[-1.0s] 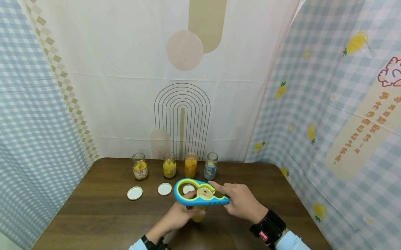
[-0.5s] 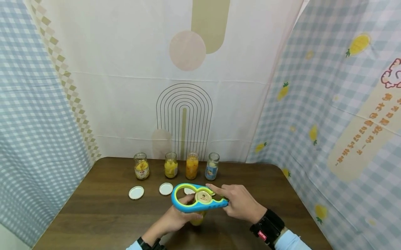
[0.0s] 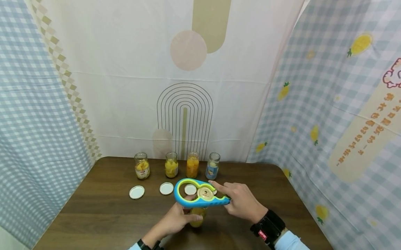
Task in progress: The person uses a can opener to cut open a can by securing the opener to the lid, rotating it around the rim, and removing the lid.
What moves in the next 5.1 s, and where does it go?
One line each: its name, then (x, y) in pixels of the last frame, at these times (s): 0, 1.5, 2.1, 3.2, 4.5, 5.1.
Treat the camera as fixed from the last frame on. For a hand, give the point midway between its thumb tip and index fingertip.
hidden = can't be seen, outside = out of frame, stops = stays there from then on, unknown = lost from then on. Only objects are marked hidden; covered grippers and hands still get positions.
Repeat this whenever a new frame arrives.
blue and green jar opener: (200, 194) (242, 186) (251, 184) (248, 180) (243, 180) (234, 185)
glass jar of yellow fruit: (197, 215) (184, 205) (211, 198) (237, 172) stops
gold jar lid with white inside: (206, 194) (245, 186) (254, 185) (251, 181) (247, 181) (237, 185)
left hand: (204, 205) (190, 200) (217, 193) (238, 171) (240, 178) (221, 210)
right hand: (219, 190) (253, 193) (261, 192) (259, 188) (255, 189) (246, 193)

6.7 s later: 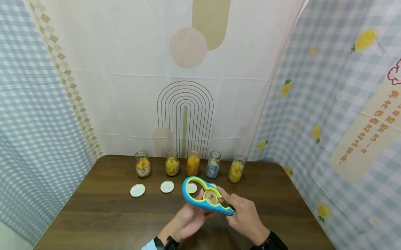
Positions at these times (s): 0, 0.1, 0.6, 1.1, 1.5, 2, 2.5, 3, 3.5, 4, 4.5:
blue and green jar opener: (206, 197) (206, 197) (205, 198) (208, 196) (227, 186) (238, 187) (247, 187) (257, 187) stops
gold jar lid with white inside: (211, 197) (211, 198) (210, 199) (195, 205) (184, 210) (173, 212) (186, 216) (220, 214) (235, 204) (239, 193) (239, 193)
left hand: (211, 188) (210, 188) (211, 190) (208, 196) (189, 204) (176, 212) (192, 213) (224, 215) (237, 207) (242, 195) (242, 195)
right hand: (224, 198) (223, 199) (224, 200) (226, 198) (239, 191) (249, 193) (256, 193) (265, 193) stops

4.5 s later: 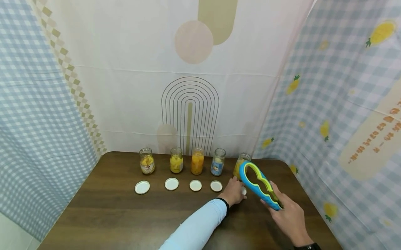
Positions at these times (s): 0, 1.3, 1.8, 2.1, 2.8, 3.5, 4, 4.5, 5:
blue and green jar opener: (260, 185) (257, 186) (260, 186) (264, 185) (263, 187) (271, 185) (267, 182) (264, 175) (262, 173)
left hand: (247, 193) (246, 192) (248, 193) (236, 203) (182, 204) (180, 205) (177, 206) stops
right hand: (268, 192) (264, 192) (267, 191) (270, 191) (268, 193) (277, 198) (272, 195) (269, 184) (268, 181)

